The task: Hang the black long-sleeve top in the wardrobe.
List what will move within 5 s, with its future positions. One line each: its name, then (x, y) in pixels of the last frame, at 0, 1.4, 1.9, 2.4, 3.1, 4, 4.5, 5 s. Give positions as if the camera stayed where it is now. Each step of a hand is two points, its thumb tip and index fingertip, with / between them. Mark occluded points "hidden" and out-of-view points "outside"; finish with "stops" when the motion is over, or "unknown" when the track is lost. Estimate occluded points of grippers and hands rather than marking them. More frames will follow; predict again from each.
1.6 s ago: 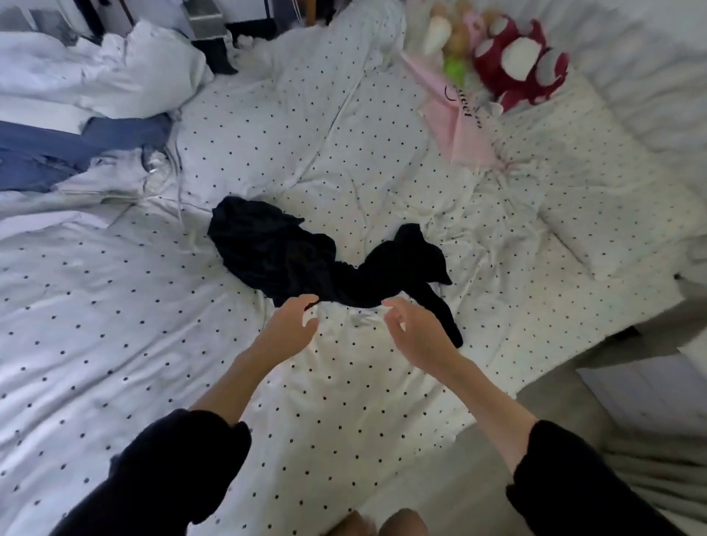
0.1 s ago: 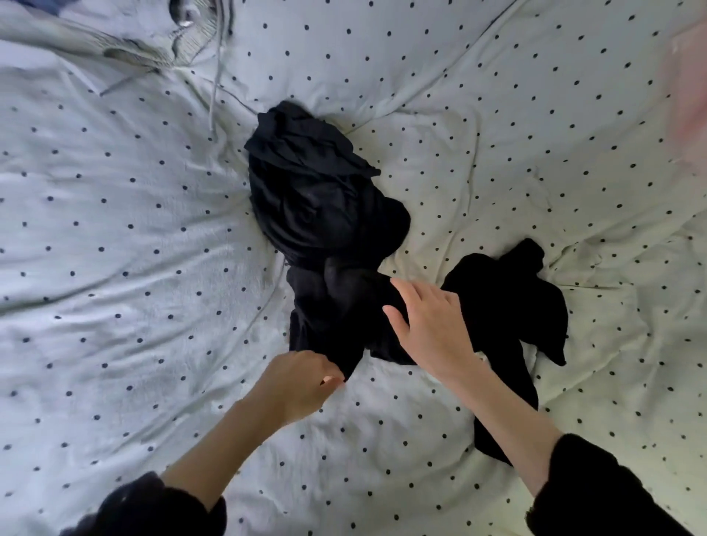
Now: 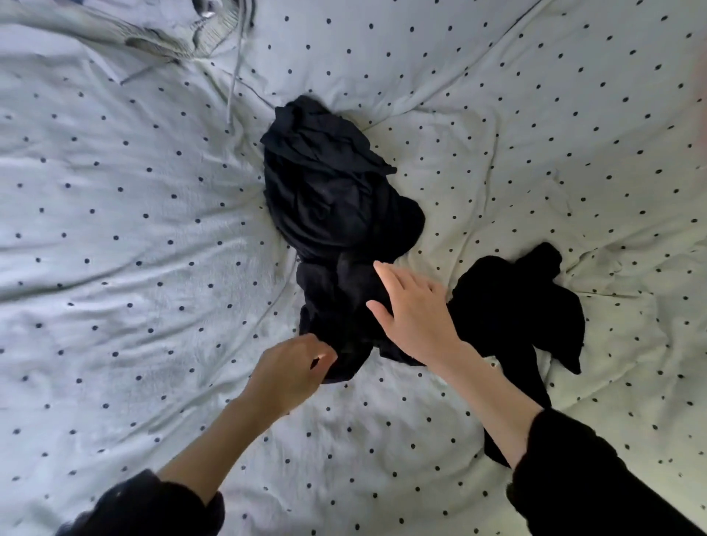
black long-sleeve top: (359, 315) (365, 345) hidden hidden hidden hidden hidden hidden
left hand: (331, 346)/(338, 349) (229, 319)/(239, 310) unknown
right hand: (370, 296)/(377, 257) (356, 279)/(356, 278) unknown

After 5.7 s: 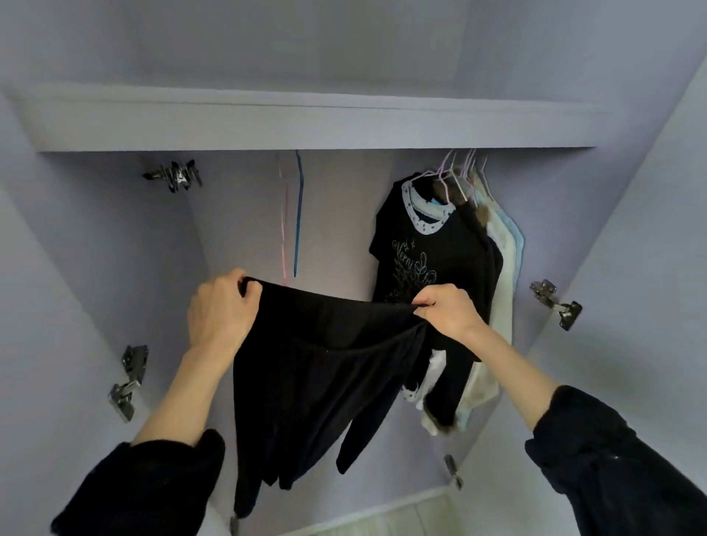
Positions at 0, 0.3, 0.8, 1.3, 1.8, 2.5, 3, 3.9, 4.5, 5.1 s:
black long-sleeve top: (315, 376) (301, 367) (299, 352) (250, 362) (285, 361) (310, 379) (297, 400) (310, 365) (304, 375) (289, 378)
blue hanger: (298, 216) (298, 216) (298, 216) (315, 217) (346, 209) (363, 287) (383, 330) (337, 295) (321, 268) (273, 306)
left hand: (245, 276)/(245, 281) (209, 307)/(212, 306) (242, 280)/(247, 272) (209, 263)/(215, 263) (231, 278)/(234, 282) (262, 294)/(270, 298) (256, 318)/(263, 321) (314, 277)/(306, 270) (292, 253)/(291, 253) (236, 295)/(233, 294)
right hand: (414, 308)/(408, 305) (365, 289)/(365, 292) (323, 266)/(316, 267) (313, 220)/(304, 216) (339, 195)/(328, 189) (367, 263)/(360, 274) (386, 310)/(382, 321) (335, 259)/(339, 275) (318, 347)/(312, 338) (371, 309)/(372, 310)

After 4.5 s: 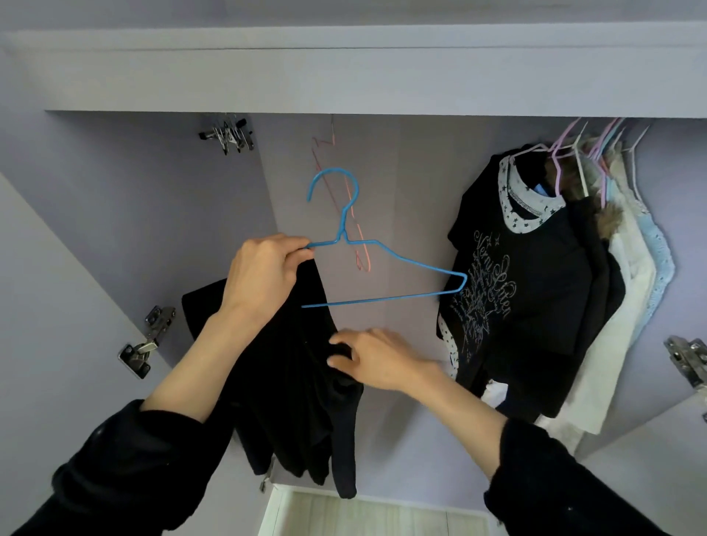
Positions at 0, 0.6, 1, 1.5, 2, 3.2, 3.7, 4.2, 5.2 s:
black long-sleeve top: (298, 387) (288, 380) (317, 372) (331, 363) (338, 368) (365, 375) (371, 382) (469, 353) (501, 277)
blue hanger: (345, 265) (291, 295) (330, 280) (339, 254) (355, 265) (390, 276) (410, 279) (477, 243) (533, 180)
left hand: (306, 244)/(309, 243) (244, 280)/(245, 277) (295, 270)/(298, 267) (300, 247)/(307, 236) (312, 269)/(314, 255) (290, 293)/(294, 286) (329, 288)/(334, 275) (379, 195)/(429, 132) (392, 174)/(449, 96)
right hand: (329, 355)/(330, 340) (411, 319)/(414, 319) (375, 297)/(381, 297) (380, 247)/(377, 237) (353, 236)/(355, 248) (404, 262)/(402, 260) (424, 267)/(421, 265) (485, 236)/(487, 242) (537, 181)/(550, 141)

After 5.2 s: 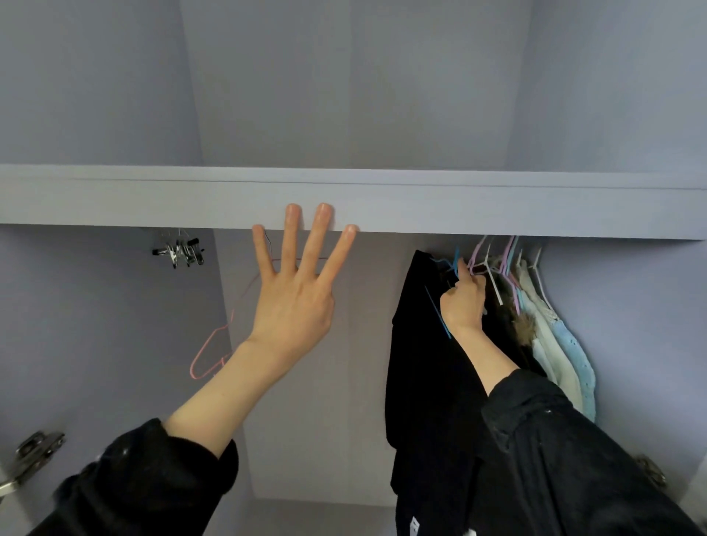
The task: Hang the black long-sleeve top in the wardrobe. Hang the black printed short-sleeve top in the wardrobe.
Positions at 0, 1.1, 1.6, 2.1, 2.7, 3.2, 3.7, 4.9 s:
black long-sleeve top: (436, 387) (442, 406) outside stops
blue hanger: (447, 290) (463, 277) (455, 295) hidden hidden hidden hidden hidden
left hand: (310, 282)/(344, 218) (296, 305)/(336, 236) (137, 512)/(164, 452) unknown
right hand: (456, 291)/(462, 258) (438, 313)/(452, 284) (256, 472)/(247, 422) unknown

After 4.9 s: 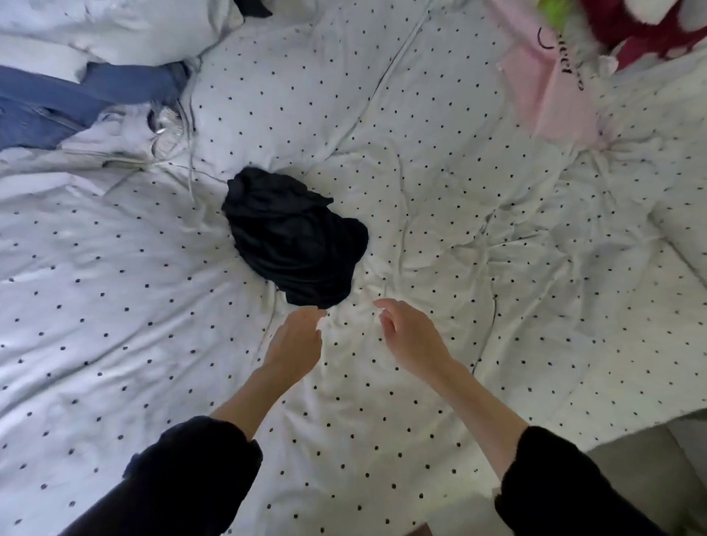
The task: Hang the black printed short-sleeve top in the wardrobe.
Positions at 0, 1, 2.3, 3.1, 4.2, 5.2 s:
black printed short-sleeve top: (293, 238) (319, 269) (348, 293) outside hidden hidden
left hand: (315, 324)/(322, 303) (318, 284)/(311, 253) (332, 328)/(330, 315) unknown
right hand: (387, 312)/(376, 297) (360, 281)/(349, 286) (413, 279)/(416, 262) outside unknown

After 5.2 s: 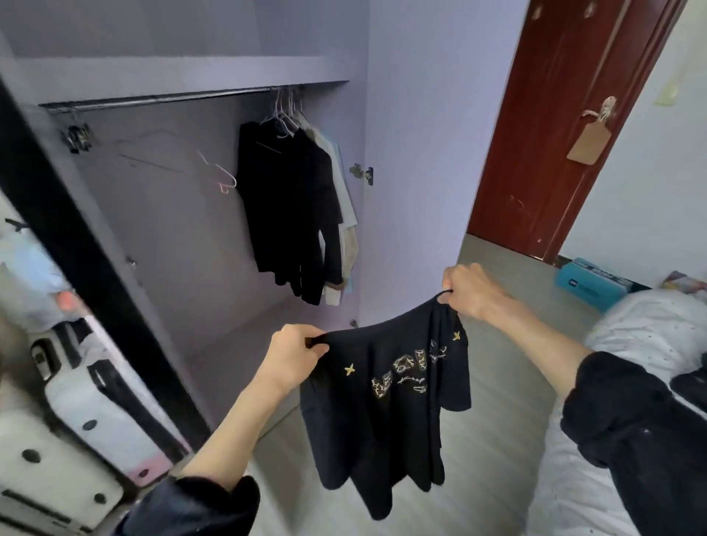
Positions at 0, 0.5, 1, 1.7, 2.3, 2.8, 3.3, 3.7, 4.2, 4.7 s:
black printed short-sleeve top: (387, 398) (371, 273) (325, 232) (241, 222) (203, 233) (228, 239) (228, 254) (220, 267) (228, 235) (226, 232)
pink hanger: (182, 160) (182, 160) (182, 160) (182, 160) (184, 158) (205, 172) (258, 210) (272, 210) (264, 202) (262, 185)
left hand: (322, 341)/(330, 339) (310, 246)/(324, 246) (273, 206)/(274, 206) (188, 198)/(188, 198) (166, 197)/(162, 198) (172, 208)/(173, 206) (184, 224)/(189, 221) (182, 226)/(182, 231) (186, 207)/(190, 203) (181, 198)/(185, 195)
right hand: (445, 292)/(449, 291) (406, 230)/(414, 226) (339, 186)/(340, 188) (260, 191)/(251, 189) (182, 151)/(182, 155) (230, 179)/(241, 182) (254, 191)/(264, 199) (267, 188)/(275, 197) (256, 181)/(266, 190) (256, 159)/(267, 171)

